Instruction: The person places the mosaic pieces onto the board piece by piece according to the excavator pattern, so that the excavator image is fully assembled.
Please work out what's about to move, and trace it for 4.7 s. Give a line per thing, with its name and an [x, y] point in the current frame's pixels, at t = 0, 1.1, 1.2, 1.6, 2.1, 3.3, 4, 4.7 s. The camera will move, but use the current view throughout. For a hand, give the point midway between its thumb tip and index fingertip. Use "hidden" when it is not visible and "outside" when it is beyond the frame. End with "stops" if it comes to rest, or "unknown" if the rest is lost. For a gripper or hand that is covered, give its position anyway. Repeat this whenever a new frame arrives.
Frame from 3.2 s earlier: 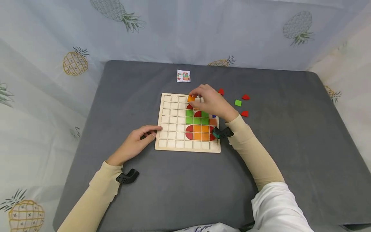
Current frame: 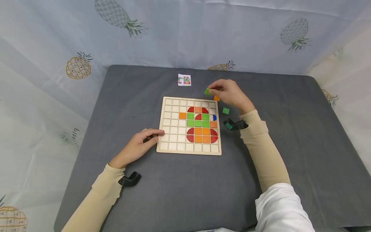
lime green square tile: [208, 92] [176, 113] [175, 113] stops
left hand: [161, 137] [165, 155] [165, 154] [165, 148] stops
right hand: [209, 90] [174, 111] [174, 111] [174, 114] [174, 115] [198, 92] [223, 93] [223, 94]

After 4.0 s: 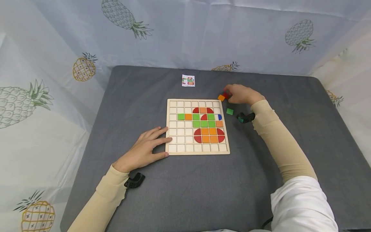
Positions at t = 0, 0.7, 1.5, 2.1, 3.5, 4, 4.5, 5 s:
red quarter-circle tile: [225, 95] [226, 95] [211, 86] [176, 106] [173, 117] stops
right hand: [227, 94] [227, 94] [210, 87] [173, 109] [175, 114] [179, 117] [184, 105] [217, 86]

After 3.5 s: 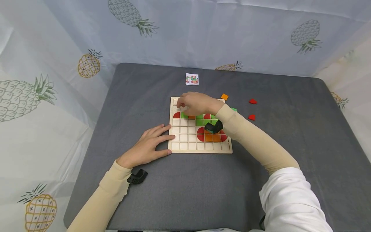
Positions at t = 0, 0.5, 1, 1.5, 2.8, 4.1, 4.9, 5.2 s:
right hand: [179, 112] [183, 115] [189, 104] [221, 85] [256, 95] [244, 103] [232, 107] [231, 107]

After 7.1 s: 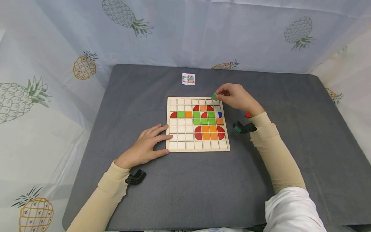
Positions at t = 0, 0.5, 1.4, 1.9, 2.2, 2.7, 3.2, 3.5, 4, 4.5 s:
mint green square tile: [214, 97] [180, 103] [173, 122] stops
orange square tile: [221, 95] [221, 95] [221, 95] [221, 95] [221, 95] [221, 95] [221, 95] [220, 96] [219, 94] [204, 90]
right hand: [217, 96] [181, 102] [171, 120] [172, 120] [172, 116] [201, 87] [219, 87] [220, 91] [220, 91] [204, 87]

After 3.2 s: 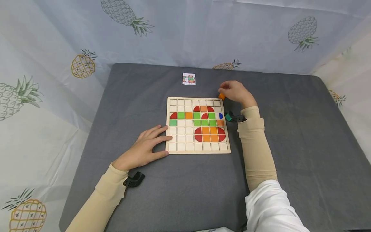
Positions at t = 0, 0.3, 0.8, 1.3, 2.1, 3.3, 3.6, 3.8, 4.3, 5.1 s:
orange square tile: [222, 96] [221, 97] [220, 95] [205, 91] [172, 119] [172, 131] stops
right hand: [220, 88] [221, 92] [221, 92] [205, 88] [171, 119] [169, 129] [169, 129] [170, 129] [168, 129] [198, 101]

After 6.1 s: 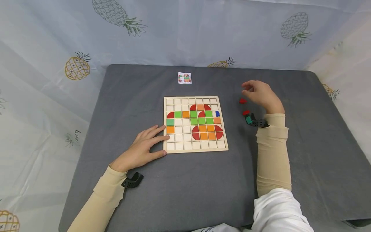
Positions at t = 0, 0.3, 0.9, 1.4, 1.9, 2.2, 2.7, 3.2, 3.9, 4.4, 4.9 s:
red quarter-circle tile: [242, 101] [242, 101] [241, 99] [235, 99] [216, 95] [199, 104] [181, 124] [178, 133] stops
right hand: [244, 88] [245, 93] [243, 100] [235, 100] [215, 98] [197, 109] [180, 127] [177, 137] stops

